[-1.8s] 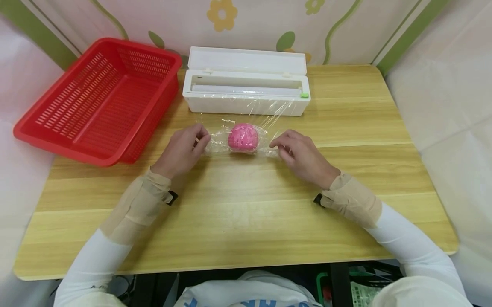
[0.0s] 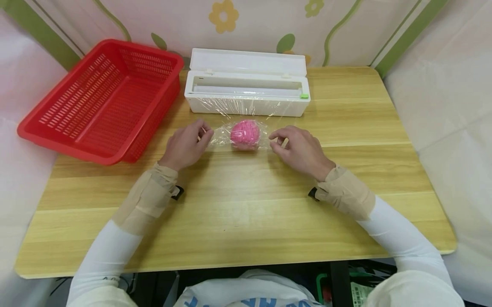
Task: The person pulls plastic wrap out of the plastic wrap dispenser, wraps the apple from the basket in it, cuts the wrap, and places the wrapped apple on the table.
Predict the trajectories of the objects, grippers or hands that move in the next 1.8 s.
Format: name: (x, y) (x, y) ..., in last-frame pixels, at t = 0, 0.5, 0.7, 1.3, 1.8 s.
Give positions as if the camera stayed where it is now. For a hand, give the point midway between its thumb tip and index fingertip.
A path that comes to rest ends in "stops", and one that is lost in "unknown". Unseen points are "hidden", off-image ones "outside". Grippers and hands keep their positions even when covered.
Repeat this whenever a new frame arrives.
left hand: (210, 132) (211, 126) (212, 125) (214, 117) unknown
right hand: (271, 142) (271, 136) (272, 134) (274, 125) unknown

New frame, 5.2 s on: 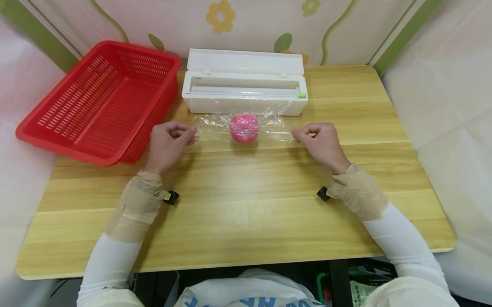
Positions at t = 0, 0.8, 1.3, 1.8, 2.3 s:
left hand: (194, 129) (197, 129) (195, 130) (212, 112) unknown
right hand: (295, 134) (293, 131) (297, 131) (303, 108) unknown

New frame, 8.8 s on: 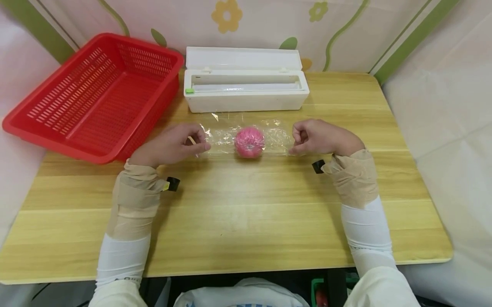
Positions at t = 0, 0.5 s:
pink apple: (249, 142) (252, 154)
clear plastic wrap sheet: (249, 137) (250, 152)

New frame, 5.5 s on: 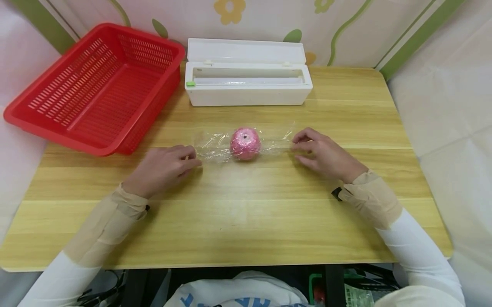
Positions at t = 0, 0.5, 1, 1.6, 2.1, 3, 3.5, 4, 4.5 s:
pink apple: (245, 144) (245, 144) (245, 144) (244, 144) (244, 144) (244, 144) (244, 144) (242, 129) hidden
clear plastic wrap sheet: (245, 145) (245, 144) (244, 145) (231, 145) (244, 145) (256, 148) (256, 148) (259, 130) hidden
left hand: (194, 167) (190, 165) (186, 172) (214, 147) (241, 141) (245, 142) (250, 144) (246, 132) unknown
right hand: (295, 154) (301, 155) (295, 144) (243, 139) (246, 140) (269, 126) (279, 118) (289, 103) unknown

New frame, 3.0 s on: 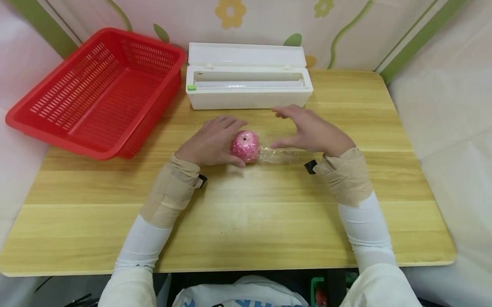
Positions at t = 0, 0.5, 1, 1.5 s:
pink apple: (245, 147) (245, 147) (243, 132) hidden
clear plastic wrap sheet: (257, 151) (257, 151) (260, 132) hidden
left hand: (246, 145) (251, 147) (246, 134) unknown
right hand: (270, 129) (280, 121) (290, 106) unknown

